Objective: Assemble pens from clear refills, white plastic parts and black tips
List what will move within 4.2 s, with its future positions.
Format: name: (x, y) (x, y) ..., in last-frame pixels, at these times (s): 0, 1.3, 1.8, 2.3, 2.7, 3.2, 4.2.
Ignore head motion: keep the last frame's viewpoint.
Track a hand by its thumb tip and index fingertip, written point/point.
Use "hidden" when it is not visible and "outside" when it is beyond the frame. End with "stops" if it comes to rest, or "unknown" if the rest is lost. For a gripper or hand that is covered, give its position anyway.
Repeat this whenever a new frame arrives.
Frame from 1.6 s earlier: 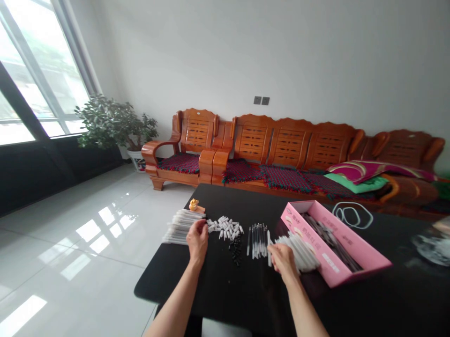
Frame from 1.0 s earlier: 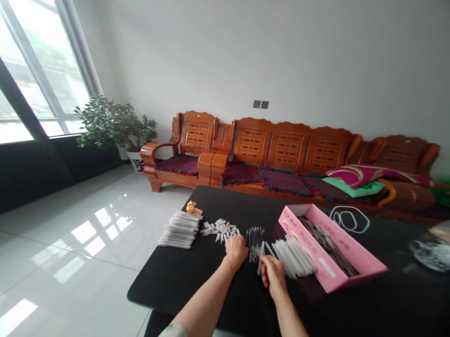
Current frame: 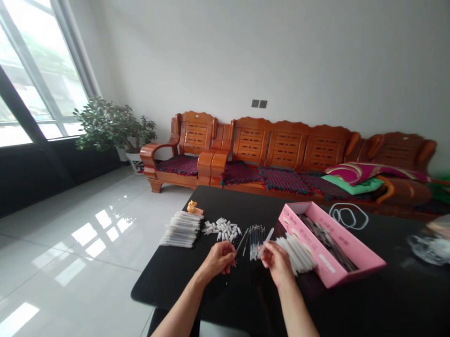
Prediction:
translucent white pen barrel: (266, 243) (266, 245) (264, 246) (265, 248) (258, 248) (254, 248) (263, 254)
thin pen refill with black ink: (241, 242) (246, 245) (248, 242) (244, 232) (235, 241) (236, 247) hidden
left hand: (236, 255)/(235, 255) (236, 242)/(239, 242) (244, 243)/(245, 244) (239, 236)/(240, 237) (237, 241)/(237, 237) (233, 245)/(233, 243) (229, 254)/(230, 256)
right hand: (265, 242)/(266, 244) (266, 244)/(267, 242) (263, 247)/(263, 245) (264, 249)/(264, 246) (257, 248)/(257, 246) (254, 248)/(254, 246) (261, 254)/(262, 252)

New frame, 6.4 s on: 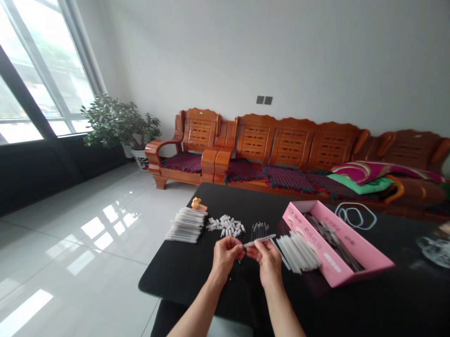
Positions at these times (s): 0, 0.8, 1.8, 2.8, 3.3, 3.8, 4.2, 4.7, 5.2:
translucent white pen barrel: (259, 241) (260, 242) (260, 242) (260, 243) (258, 243) (258, 244) (259, 246) (261, 250) (259, 251)
small black pen tip: (243, 246) (244, 246) (244, 247) (243, 246) (241, 246) (242, 248) (244, 250) (248, 255) (246, 261)
left hand: (245, 244)/(242, 247) (245, 242)/(243, 252) (247, 246)/(242, 249) (244, 243)/(243, 245) (242, 240)/(243, 253) (243, 243)/(242, 254) (243, 250)/(242, 256) (233, 242)/(233, 240) (221, 234)/(223, 230)
right hand: (255, 239)/(257, 241) (255, 241)/(258, 243) (256, 240)/(259, 243) (254, 240)/(258, 243) (254, 241)/(257, 244) (253, 242)/(256, 245) (254, 242)/(258, 246) (257, 247)/(260, 250) (255, 249)/(258, 252)

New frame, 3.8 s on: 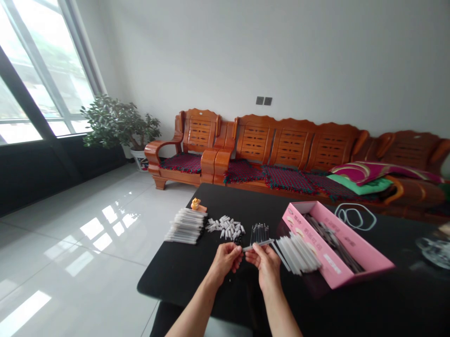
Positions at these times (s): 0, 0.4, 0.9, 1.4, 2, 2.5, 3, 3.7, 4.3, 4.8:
translucent white pen barrel: (258, 245) (259, 247) (261, 251) (259, 252) (236, 245) (237, 246) (235, 248) (174, 230) (181, 233) (185, 235)
small black pen tip: (242, 249) (243, 252) (248, 256) (246, 262) hidden hidden hidden hidden hidden hidden
white plastic pen cap: hidden hidden hidden (217, 225) (223, 230) (228, 232) (229, 236) (161, 231) (168, 232) (173, 233)
left hand: (242, 245)/(242, 256) (243, 251)/(242, 257) (233, 243)/(233, 241) (221, 235)/(223, 231) (228, 233)/(227, 228) (232, 232)/(231, 233) (231, 231)/(228, 239) (168, 221)/(165, 223) (173, 226)/(170, 225) (174, 224)/(171, 222)
right hand: (253, 243)/(256, 246) (254, 244)/(258, 248) (257, 249)/(260, 251) (255, 250)/(258, 253) (239, 251)/(237, 259) (239, 252)/(238, 260) (237, 249)/(237, 259) (250, 254)/(249, 260) (273, 252)/(272, 255) (274, 248)/(276, 257)

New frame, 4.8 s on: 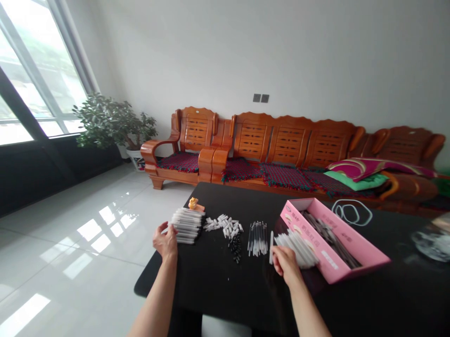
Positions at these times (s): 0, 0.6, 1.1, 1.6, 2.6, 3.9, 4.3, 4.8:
translucent white pen barrel: (271, 247) (269, 249) (269, 249) (269, 250) (274, 253) (266, 237) (262, 243) (267, 249)
thin pen refill with black ink: hidden hidden (249, 238) (250, 238) (243, 233) (247, 248) hidden hidden
left hand: (172, 224)/(169, 222) (247, 239)/(249, 241) (246, 238)/(246, 237) (247, 240)/(248, 237) (237, 245)/(238, 241) (240, 256)/(243, 254) (236, 244)/(237, 237) (241, 240)/(242, 237)
right hand: (272, 246)/(274, 254) (269, 249)/(269, 256) (268, 248)/(268, 257) (269, 248)/(269, 257) (273, 247)/(273, 252) (261, 237)/(263, 239) (258, 245)/(259, 245) (264, 251)/(265, 250)

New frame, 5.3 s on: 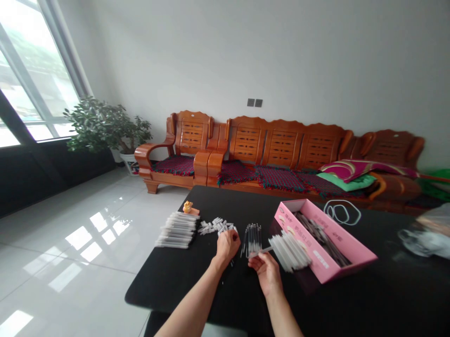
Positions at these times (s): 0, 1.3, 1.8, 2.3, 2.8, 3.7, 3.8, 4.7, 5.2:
translucent white pen barrel: (261, 252) (256, 241) (255, 241) stops
small black pen tip: (233, 232) (238, 245) stops
left hand: (237, 238)/(239, 240) (240, 244)/(238, 245) (240, 244)/(239, 245) (237, 239)/(238, 244) (239, 244)/(236, 244) (239, 244)/(236, 249) (240, 244)/(237, 245) (239, 245)/(236, 245) (236, 241)/(236, 252)
right hand: (258, 253)/(259, 253) (250, 241)/(253, 242) (249, 241)/(252, 242) stops

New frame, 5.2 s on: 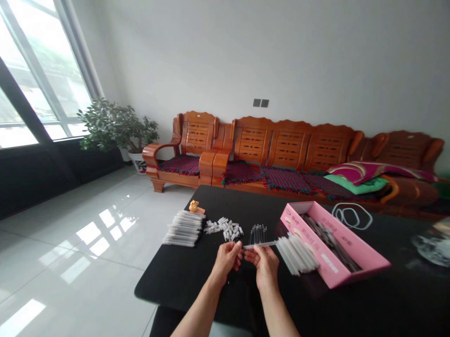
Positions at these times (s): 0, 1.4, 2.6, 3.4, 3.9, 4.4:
translucent white pen barrel: (259, 245) (253, 257) (253, 258) (234, 246) stops
small black pen tip: (242, 247) (249, 274) (249, 275) hidden hidden hidden
white plastic pen cap: hidden hidden (218, 229) (221, 230) (226, 233) (229, 236)
left hand: (243, 242)/(242, 253) (229, 248)/(230, 246) (225, 237)/(225, 233) (226, 229)/(225, 229) (230, 232)/(230, 232) (230, 231)/(230, 235)
right hand: (254, 243)/(256, 245) (251, 255)/(252, 260) (252, 257)/(252, 261) (241, 253)/(238, 261) (238, 252)/(237, 259) (238, 248)/(237, 258)

